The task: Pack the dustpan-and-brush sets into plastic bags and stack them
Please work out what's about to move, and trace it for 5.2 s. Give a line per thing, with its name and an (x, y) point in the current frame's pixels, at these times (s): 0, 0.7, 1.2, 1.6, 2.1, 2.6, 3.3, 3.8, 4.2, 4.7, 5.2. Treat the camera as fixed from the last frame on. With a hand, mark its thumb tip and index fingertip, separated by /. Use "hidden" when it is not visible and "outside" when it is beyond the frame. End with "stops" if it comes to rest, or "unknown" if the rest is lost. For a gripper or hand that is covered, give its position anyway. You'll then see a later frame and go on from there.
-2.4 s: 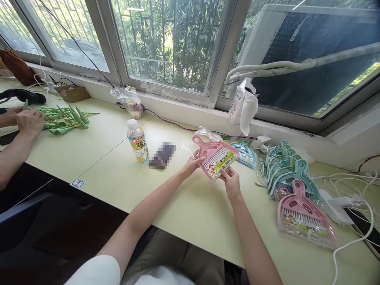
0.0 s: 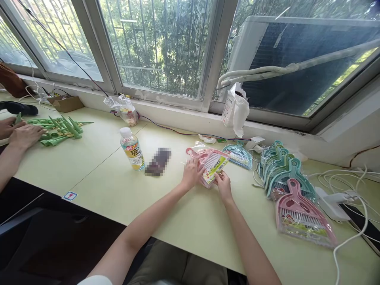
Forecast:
pink dustpan-and-brush set: (211, 162) (207, 164) (214, 160) (213, 159) (220, 160) (216, 158) (215, 159) (209, 158) (208, 166) (208, 165) (206, 168)
clear plastic bag: (205, 161) (199, 161) (209, 159) (212, 156) (218, 157) (216, 158) (214, 159) (209, 161) (208, 168) stops
left hand: (204, 168)/(203, 158) (203, 176)/(208, 170) (211, 176)/(213, 167) (210, 167)/(207, 161) (216, 176)/(218, 172) (213, 172)/(211, 167) (208, 170)/(207, 162) (203, 166)/(202, 158) (202, 169)/(203, 166) (202, 173)/(199, 161) (198, 175)/(199, 161)
right hand: (214, 172)/(214, 170) (211, 173)/(212, 170) (216, 171)/(218, 167) (217, 170)/(220, 166) (219, 171)/(224, 167) (219, 170)/(222, 166) (230, 168)/(229, 165) (226, 169)/(234, 163) (232, 174)/(231, 169) (235, 170)/(230, 167) (223, 177)/(223, 174)

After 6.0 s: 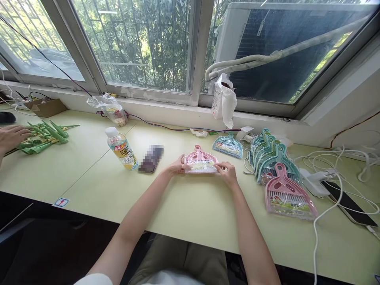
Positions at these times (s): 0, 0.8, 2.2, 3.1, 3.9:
pink dustpan-and-brush set: (199, 161) (207, 157) (308, 203) (294, 179) (296, 181)
clear plastic bag: (199, 162) (207, 160) (308, 207) (295, 183) (296, 184)
left hand: (193, 167)/(187, 154) (194, 163)/(189, 147) (284, 224)/(268, 190) (268, 187)/(260, 170) (271, 194)/(259, 173)
right hand: (215, 165)/(213, 166) (217, 166)/(217, 160) unknown

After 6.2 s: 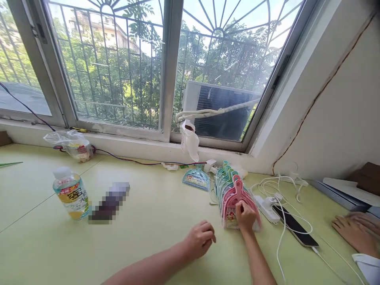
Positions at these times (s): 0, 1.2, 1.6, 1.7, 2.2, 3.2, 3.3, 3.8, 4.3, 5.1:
pink dustpan-and-brush set: (239, 205) (238, 230) stops
clear plastic bag: (239, 207) (239, 233) stops
teal dustpan: (197, 178) (165, 206) (167, 204) (167, 203) (160, 190) (168, 200) (167, 203) (186, 195) (176, 200) (177, 198)
teal hand brush: (197, 177) (165, 202) (167, 200) (167, 199) (159, 187) (165, 198) (164, 201) (183, 192) (173, 197) (180, 202)
colorful label card: (196, 182) (162, 214) (165, 210) (164, 209) (159, 198) (165, 209) (164, 212) (182, 204) (171, 210) (169, 204)
clear plastic bag: (197, 179) (164, 206) (166, 204) (166, 203) (159, 192) (162, 196) (160, 193) (146, 178) (117, 188) (117, 188)
left hand: (208, 235)/(213, 242) (151, 195)/(146, 189) (158, 192)/(162, 195) (159, 194)/(163, 197) (150, 189)/(156, 186) (148, 191)/(154, 187) (143, 191)/(149, 186) (149, 188)/(157, 190) (164, 197)/(167, 197) (170, 213)/(172, 199)
right hand: (237, 203)/(235, 209) (155, 217)/(149, 214) (163, 218)/(155, 215) (161, 219)/(153, 216) (165, 209)/(164, 207) (176, 204)/(180, 199) (177, 205)/(181, 200) (194, 201)/(197, 197) (185, 205)/(188, 201) (174, 203)/(176, 200)

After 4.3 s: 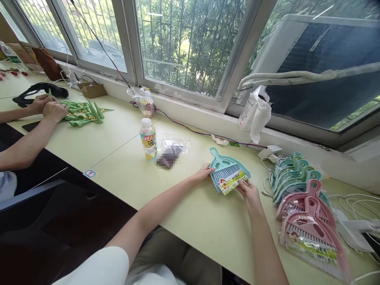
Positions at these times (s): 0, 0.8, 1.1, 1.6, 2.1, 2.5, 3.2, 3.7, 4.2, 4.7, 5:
teal dustpan: (228, 173) (235, 172) (210, 152) (211, 171) (212, 172) (213, 172) (229, 198) (229, 196) (233, 195) (228, 194) (224, 191)
teal hand brush: (226, 169) (238, 177) (241, 185) (241, 190) (240, 194) (243, 196) (225, 193) (224, 192) (225, 192) (223, 188) (223, 188)
colorful label card: (232, 181) (251, 179) (263, 188) (263, 188) (263, 188) (263, 188) (263, 188) (263, 188) (263, 188) (263, 188) (256, 189)
left hand: (217, 166)/(218, 167) (227, 183)/(229, 171) (197, 150)/(201, 154) (203, 158)/(202, 161) (201, 162)/(200, 163) (202, 162)/(203, 164) (213, 172)/(221, 168) (219, 179)/(225, 178) (222, 180)/(223, 181) (223, 176)/(217, 161) (220, 178)/(220, 176)
right hand: (239, 181)/(240, 178) (231, 175)/(233, 173) (248, 179)/(244, 179) (243, 180)/(247, 186) (241, 185)/(246, 188) (245, 186)/(249, 187) (228, 181)/(230, 182) (225, 181)/(228, 185) (225, 181)/(228, 184) (232, 175)/(232, 178) (248, 187)/(251, 183)

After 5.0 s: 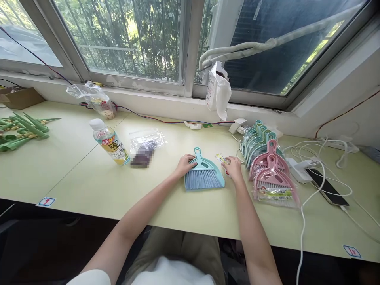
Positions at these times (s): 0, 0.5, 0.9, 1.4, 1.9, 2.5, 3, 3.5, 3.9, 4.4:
teal dustpan: (203, 173) (193, 154) (193, 153) (201, 156) (198, 152) (204, 151) (208, 150) (219, 149) (216, 152) (207, 157)
teal hand brush: (202, 171) (191, 153) (192, 151) (199, 153) (195, 150) (202, 148) (206, 147) (217, 146) (213, 149) (204, 155)
colorful label card: (224, 164) (222, 172) (213, 174) (205, 163) (199, 159) (205, 158) (212, 156) (224, 154) (219, 156) (210, 159)
clear plastic bag: (147, 141) (147, 141) (147, 141) (147, 141) (147, 141) (145, 144) (154, 143) (193, 162) (177, 149) (169, 142)
left hand: (197, 162)/(197, 161) (189, 153)/(186, 150) (191, 153)/(185, 145) (199, 161)/(193, 149) (195, 159)/(188, 146) (169, 145)/(168, 137) (165, 146)/(171, 146) (184, 151)/(187, 150) (184, 157)/(187, 159) (176, 148)/(179, 149)
right hand: (224, 163)/(225, 159) (220, 167)/(222, 160) (213, 168)/(214, 162) (206, 157)/(210, 163) (214, 154)/(215, 156) (210, 158)/(211, 155) (214, 157)/(215, 155) (224, 156)/(226, 154) (223, 156)/(225, 154) (216, 160)/(217, 157)

